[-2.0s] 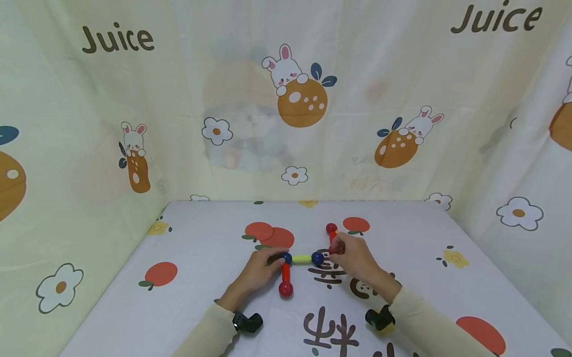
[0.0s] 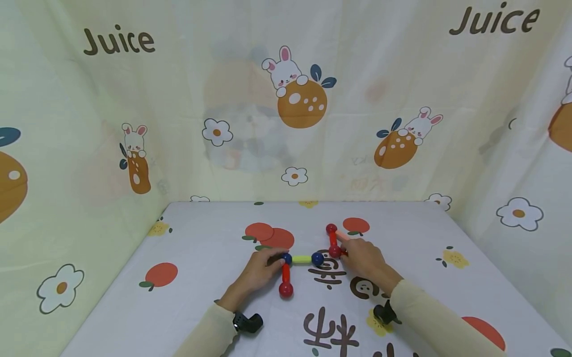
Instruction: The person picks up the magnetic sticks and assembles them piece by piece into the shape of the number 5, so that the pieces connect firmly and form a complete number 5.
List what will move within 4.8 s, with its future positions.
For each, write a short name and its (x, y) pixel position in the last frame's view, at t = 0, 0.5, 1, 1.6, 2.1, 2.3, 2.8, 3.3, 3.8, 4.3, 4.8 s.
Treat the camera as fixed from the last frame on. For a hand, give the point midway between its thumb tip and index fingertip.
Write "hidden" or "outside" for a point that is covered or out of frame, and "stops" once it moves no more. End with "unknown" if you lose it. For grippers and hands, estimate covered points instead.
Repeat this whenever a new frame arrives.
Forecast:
red magnetic stick: (344, 253) (342, 255) (341, 259) (340, 258) (345, 251) (344, 248) (330, 256) (321, 263) (310, 277) (304, 286) (303, 287)
right hand: (349, 255) (349, 258) (348, 260) (348, 258) (349, 253) (347, 249) (334, 256) (326, 264) (317, 277) (310, 288) unknown

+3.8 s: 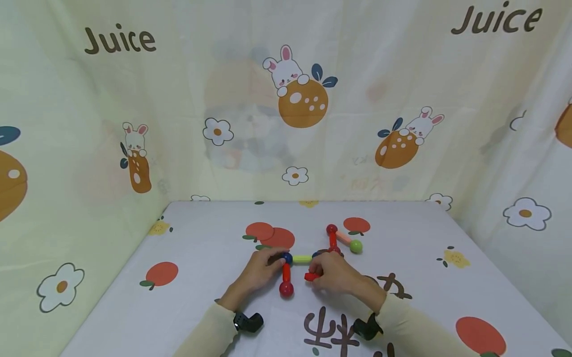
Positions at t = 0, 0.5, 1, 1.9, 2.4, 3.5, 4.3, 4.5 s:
red magnetic stick: (311, 277) (304, 286) stops
right hand: (317, 277) (311, 287) unknown

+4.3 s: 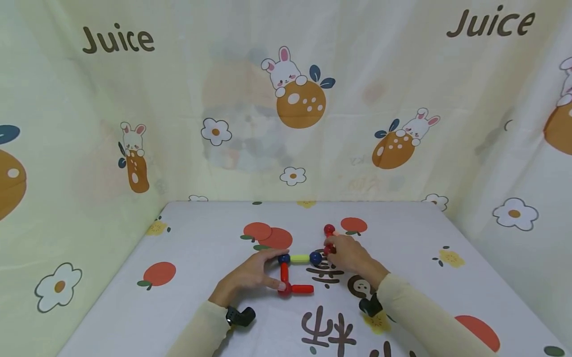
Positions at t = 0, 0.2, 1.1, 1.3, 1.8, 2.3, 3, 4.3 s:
red magnetic ball: (329, 249) (329, 248) (333, 249) (334, 249) (334, 250) (330, 257) (325, 272) (318, 286)
right hand: (333, 249) (332, 251) (334, 253) (335, 254) (335, 256) (332, 262) (327, 275) (321, 284)

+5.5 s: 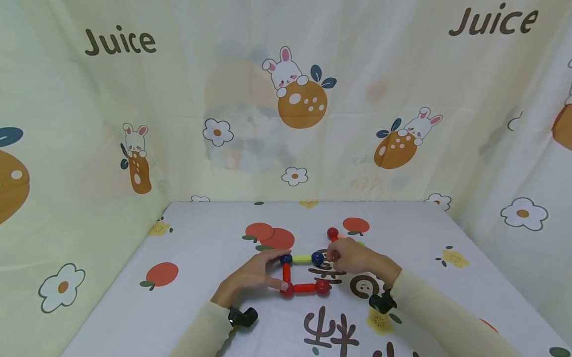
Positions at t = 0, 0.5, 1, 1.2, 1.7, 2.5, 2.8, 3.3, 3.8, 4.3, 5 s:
magnetic stick and ball assembly: (287, 273) (287, 273) (286, 273) (287, 270) (287, 270) (287, 270) (287, 270) (287, 270) (286, 269) (285, 266) (283, 261)
red magnetic stick: (305, 288) (305, 288) (305, 288) (304, 285) (304, 285) (304, 285) (304, 285) (304, 285) (304, 284) (302, 280) (301, 275)
red magnetic ball: (322, 288) (322, 288) (322, 288) (322, 285) (321, 284) (321, 284) (321, 284) (321, 284) (321, 284) (320, 280) (317, 274)
red magnetic stick: (334, 240) (335, 243) (334, 240) (335, 240) (337, 242) (342, 248) (342, 247) (334, 258) (335, 264) (331, 273) (321, 290)
right hand: (338, 263) (343, 246) (343, 240) (343, 241) (345, 243) (345, 241) (348, 239) (338, 245) (339, 253) (333, 263) (324, 274)

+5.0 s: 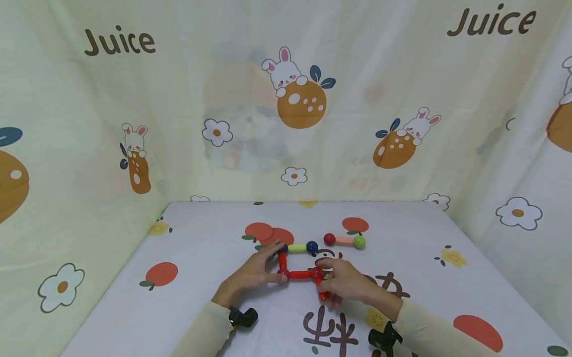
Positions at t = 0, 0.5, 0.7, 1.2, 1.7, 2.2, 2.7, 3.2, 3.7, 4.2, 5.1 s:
right hand: (324, 273) (323, 272) (323, 272) (323, 269) (326, 267) (331, 253) (334, 240) (334, 233) (334, 232) (335, 238) (335, 242)

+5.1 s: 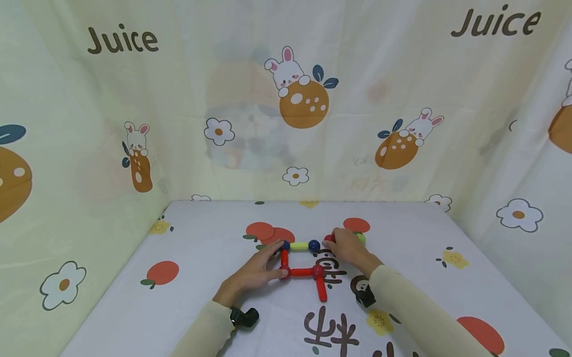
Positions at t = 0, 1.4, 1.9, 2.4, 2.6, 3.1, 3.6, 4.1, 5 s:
red magnetic ball: (330, 239) (324, 261) (325, 276) (323, 292) (322, 296) (323, 304) (325, 304) (325, 304) (323, 298)
right hand: (336, 242) (329, 258) (329, 273) (328, 287) (327, 293) (327, 302) (328, 302) (327, 300) (328, 292)

